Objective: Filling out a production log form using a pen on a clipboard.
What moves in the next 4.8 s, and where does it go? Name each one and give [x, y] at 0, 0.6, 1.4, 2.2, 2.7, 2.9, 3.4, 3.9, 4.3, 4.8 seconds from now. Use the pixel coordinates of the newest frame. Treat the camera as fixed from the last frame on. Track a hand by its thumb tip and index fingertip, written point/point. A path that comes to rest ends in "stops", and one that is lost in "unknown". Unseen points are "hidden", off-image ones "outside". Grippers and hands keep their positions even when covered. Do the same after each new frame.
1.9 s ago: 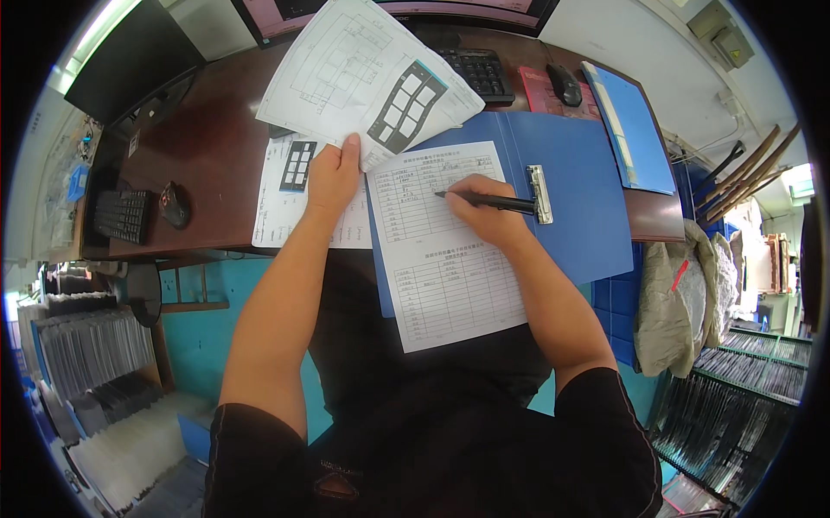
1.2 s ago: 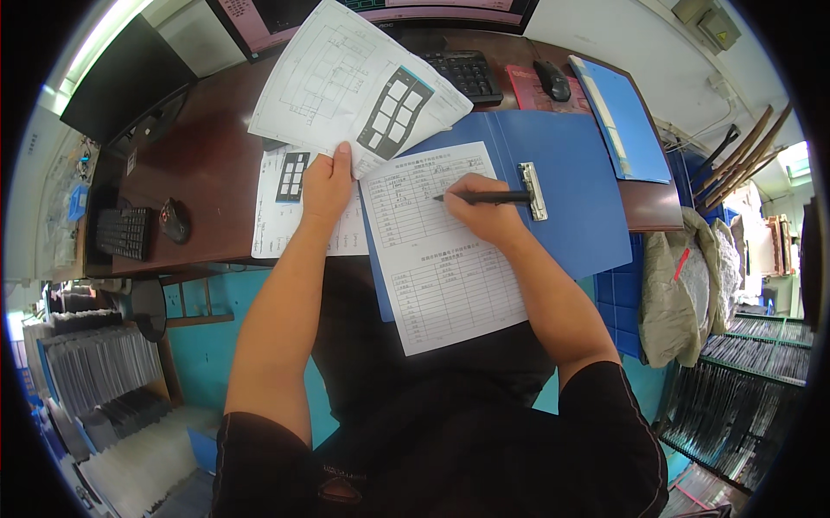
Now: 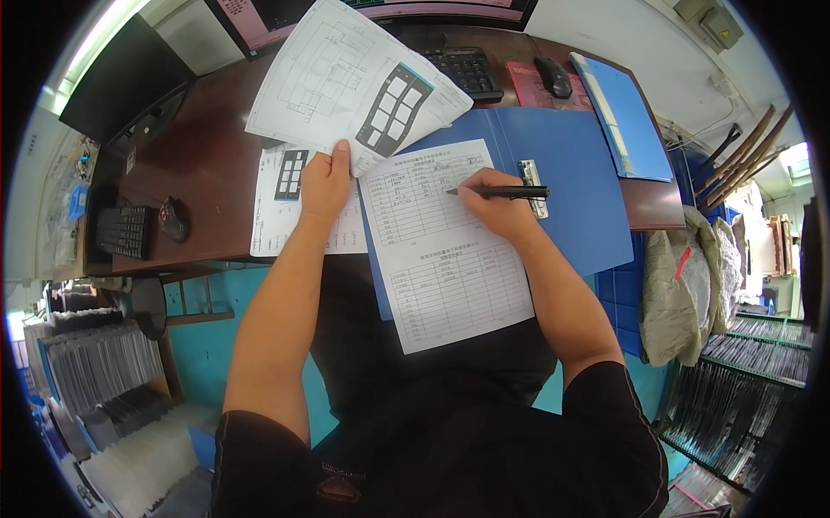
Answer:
black pen: [499, 192] [503, 190] [506, 191] [508, 189] [510, 189] [514, 188] [521, 189] [520, 214] [501, 215] [468, 207]
right hand: [461, 191]/[464, 190] [465, 190]/[469, 189] [469, 189]/[471, 188] [471, 189]/[472, 189] [473, 189]/[474, 189] [476, 187]/[478, 188] [485, 186]/[486, 187] [481, 201]/[482, 200] [455, 212]/[458, 205] [425, 213]/[427, 207]

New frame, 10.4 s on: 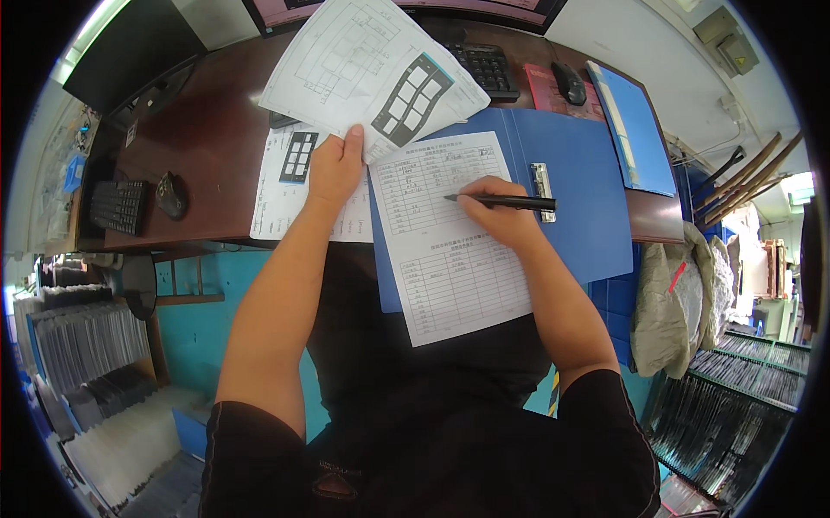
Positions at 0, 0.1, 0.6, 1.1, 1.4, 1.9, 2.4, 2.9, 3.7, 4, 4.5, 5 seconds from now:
black pen: [502, 201] [497, 204] [499, 200] [498, 204] [500, 202] [503, 203] [517, 206] [518, 204] [521, 203] [514, 201] [518, 200] [540, 196]
right hand: [463, 199]/[463, 193] [459, 205]/[459, 198] [461, 202]/[461, 198] [461, 205]/[461, 201] [461, 206]/[462, 203] [464, 205]/[467, 204] [479, 204]/[480, 202] [480, 204]/[481, 202] [485, 201]/[486, 201] [478, 198]/[479, 196] [480, 198]/[481, 195] [501, 189]/[502, 191]

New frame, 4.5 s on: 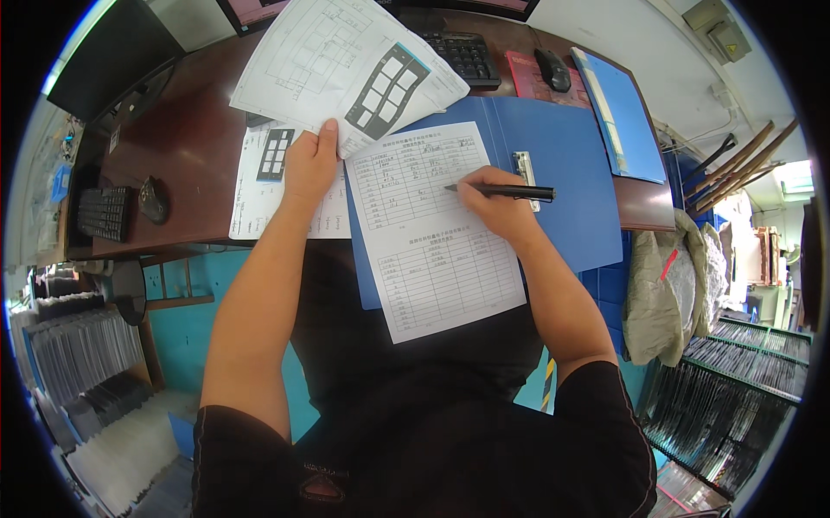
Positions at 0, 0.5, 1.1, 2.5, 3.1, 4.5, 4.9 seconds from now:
black pen: [501, 190] [524, 185] [518, 187] [508, 217] [447, 195] [472, 187] [473, 184]
right hand: [461, 189]/[463, 186] [483, 179]/[484, 181] [482, 183]/[484, 185] [471, 204]/[473, 205] [404, 198]/[406, 192] [431, 190]/[434, 187] [432, 188]/[436, 186]

